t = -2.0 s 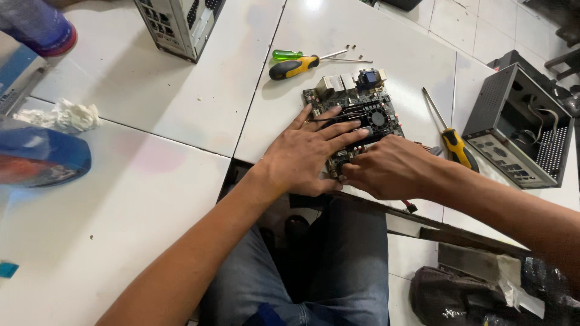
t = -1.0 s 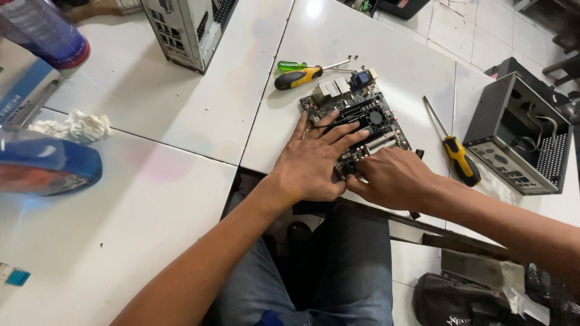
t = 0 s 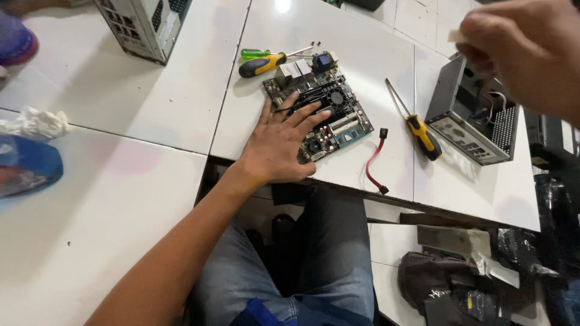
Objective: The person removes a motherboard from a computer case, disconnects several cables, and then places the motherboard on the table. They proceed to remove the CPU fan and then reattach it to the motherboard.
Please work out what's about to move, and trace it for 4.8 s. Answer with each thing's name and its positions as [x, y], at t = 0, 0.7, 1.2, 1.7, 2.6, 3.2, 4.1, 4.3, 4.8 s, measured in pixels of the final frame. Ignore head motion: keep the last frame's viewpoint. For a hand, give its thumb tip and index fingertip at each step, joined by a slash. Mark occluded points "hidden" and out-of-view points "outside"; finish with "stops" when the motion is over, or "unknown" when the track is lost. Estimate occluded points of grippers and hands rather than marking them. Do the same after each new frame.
motherboard with black CPU fan: [319, 107] [319, 107] [319, 109] [309, 115] stops
red SATA cable: [368, 166] [368, 166] [403, 117] [398, 119] [392, 120] stops
multicolored power cable with white plug: [459, 38] [415, 86] stops
thin black fan cable with white plug: hidden [297, 101] [297, 101] [304, 99] [286, 75] [294, 77] [288, 82] stops
left hand: [313, 166]/[330, 113] [314, 164]/[329, 111] [320, 144]/[320, 118] [301, 113]/[300, 116] [259, 87]/[265, 66] [268, 85]/[271, 77] [266, 89]/[265, 78] [269, 90]/[268, 79] [266, 85]/[268, 76]
right hand: [472, 14]/[490, 71] [394, 121]/[397, 111] [393, 103]/[393, 90] [388, 104]/[383, 95] [305, 84]/[306, 86] [311, 81]/[310, 84] [306, 85]/[307, 84] stops

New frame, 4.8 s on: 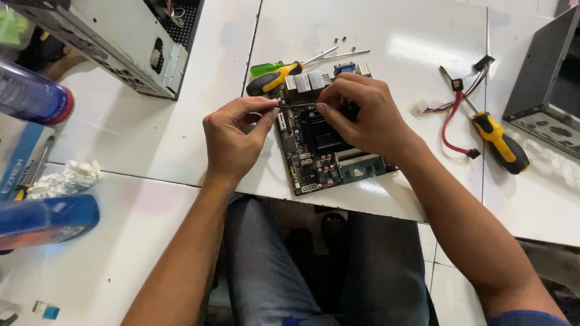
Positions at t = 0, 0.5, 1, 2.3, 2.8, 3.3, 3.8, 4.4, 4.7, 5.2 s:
left hand: [275, 110]/[276, 101] [281, 124]/[282, 109] [278, 123]/[280, 116] [270, 130]/[269, 119] [278, 117]/[274, 110] [286, 100]/[287, 91] stops

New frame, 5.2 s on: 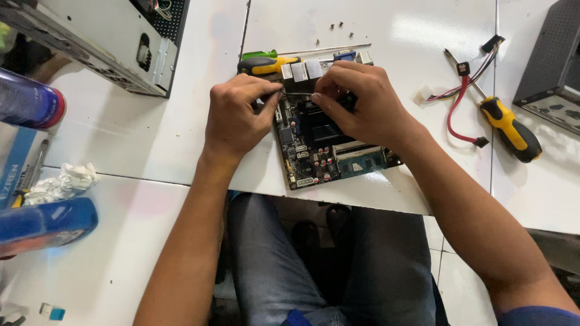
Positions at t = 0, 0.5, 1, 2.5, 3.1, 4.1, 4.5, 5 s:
thin black fan cable with white plug: [298, 93] [299, 93] [305, 97] [305, 104] [306, 104] [302, 94] [297, 94] [349, 84]
left hand: [278, 92]/[282, 87] [281, 95]/[283, 88] [282, 94]/[283, 88] [280, 99]/[285, 94] [280, 99]/[285, 93] [280, 89]/[282, 84] [274, 82]/[275, 73] [311, 109]/[284, 38]
right hand: [314, 97]/[320, 96] [316, 94]/[322, 97] [374, 27]/[365, 45] [354, 53]/[344, 49] [353, 53]/[344, 50] [330, 76]/[338, 53] [331, 79]/[334, 55] [333, 72]/[335, 54]

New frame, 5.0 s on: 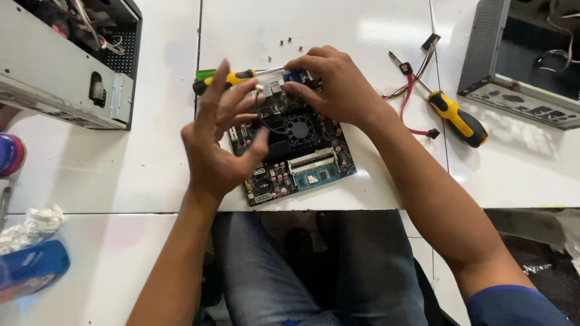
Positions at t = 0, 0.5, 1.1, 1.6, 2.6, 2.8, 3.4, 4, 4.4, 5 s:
motherboard with black CPU fan: [289, 138] [297, 145] [292, 140] [294, 150] stops
thin black fan cable with white plug: [267, 125] [267, 125] [267, 125] [267, 125] [267, 125] [267, 125] [256, 116] [259, 112] [258, 119] [275, 134]
left hand: [263, 127]/[221, 66] [308, 163]/[292, 92] [321, 160]/[297, 100] [316, 165]/[308, 132] [301, 164]/[306, 134] [298, 165]/[305, 127] [287, 131]/[279, 96] [274, 120]/[272, 104] [272, 115]/[268, 102] [265, 139]/[261, 137]
right hand: [286, 87]/[286, 70] [301, 98]/[313, 93] [313, 91]/[327, 92] [302, 86]/[307, 79] [306, 104]/[305, 97] [308, 104]/[306, 94] [304, 88]/[306, 85] stops

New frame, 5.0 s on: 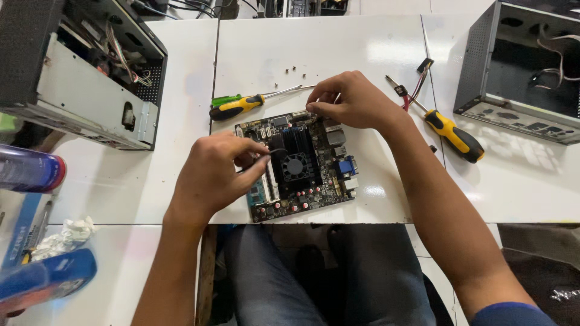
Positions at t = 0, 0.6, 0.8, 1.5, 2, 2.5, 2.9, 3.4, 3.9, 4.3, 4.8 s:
motherboard with black CPU fan: [295, 164] [295, 163] [297, 165] [302, 159] [302, 159] [303, 154] stops
thin black fan cable with white plug: [272, 151] [280, 174] [295, 161] [299, 152] [308, 142] [312, 131] [311, 130] [308, 128] [292, 133] [286, 118] [301, 116]
left hand: [270, 156]/[266, 155] [281, 186]/[285, 183] [293, 187]/[297, 178] [303, 181]/[300, 175] [294, 178]/[296, 158] [286, 156]/[282, 136] [297, 148]/[280, 108] [292, 152]/[285, 120] [289, 151]/[289, 127] [291, 149]/[293, 128] [318, 176]/[301, 130]
right hand: [308, 109]/[307, 106] [308, 107]/[307, 106] [309, 106]/[306, 105] [297, 155]/[305, 161] [305, 151]/[306, 151] [310, 135]/[302, 131] [309, 130]/[302, 130] [309, 135]/[305, 130] [306, 132]/[297, 127] [305, 117]/[303, 116] [319, 120]/[315, 115]

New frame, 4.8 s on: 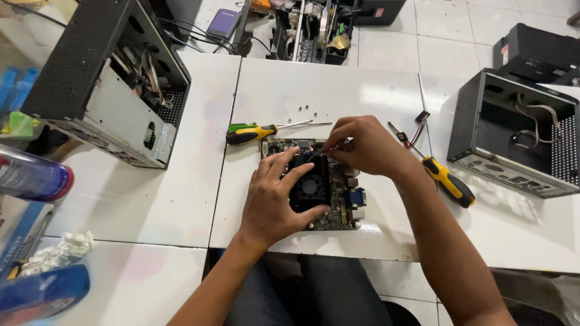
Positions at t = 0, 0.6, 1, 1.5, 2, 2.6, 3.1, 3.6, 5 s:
thin black fan cable with white plug: [322, 153] [328, 158] [333, 160] [333, 170] [330, 186] [331, 191] [330, 191] [332, 190] [317, 160]
left hand: [326, 209]/[313, 163] [328, 210]/[318, 161] [327, 207]/[316, 160] [328, 208]/[315, 161] [329, 208]/[315, 163] [326, 205]/[314, 164] [324, 212]/[315, 163] [325, 209]/[316, 164] [257, 158]/[251, 139]
right hand: [330, 156]/[326, 151] [337, 164]/[331, 158] [336, 165]/[335, 160] [333, 180]/[336, 176] [330, 186]/[332, 185] [331, 196]/[332, 188] [330, 194]/[330, 188] [335, 195]/[331, 188] [336, 142]/[335, 133]

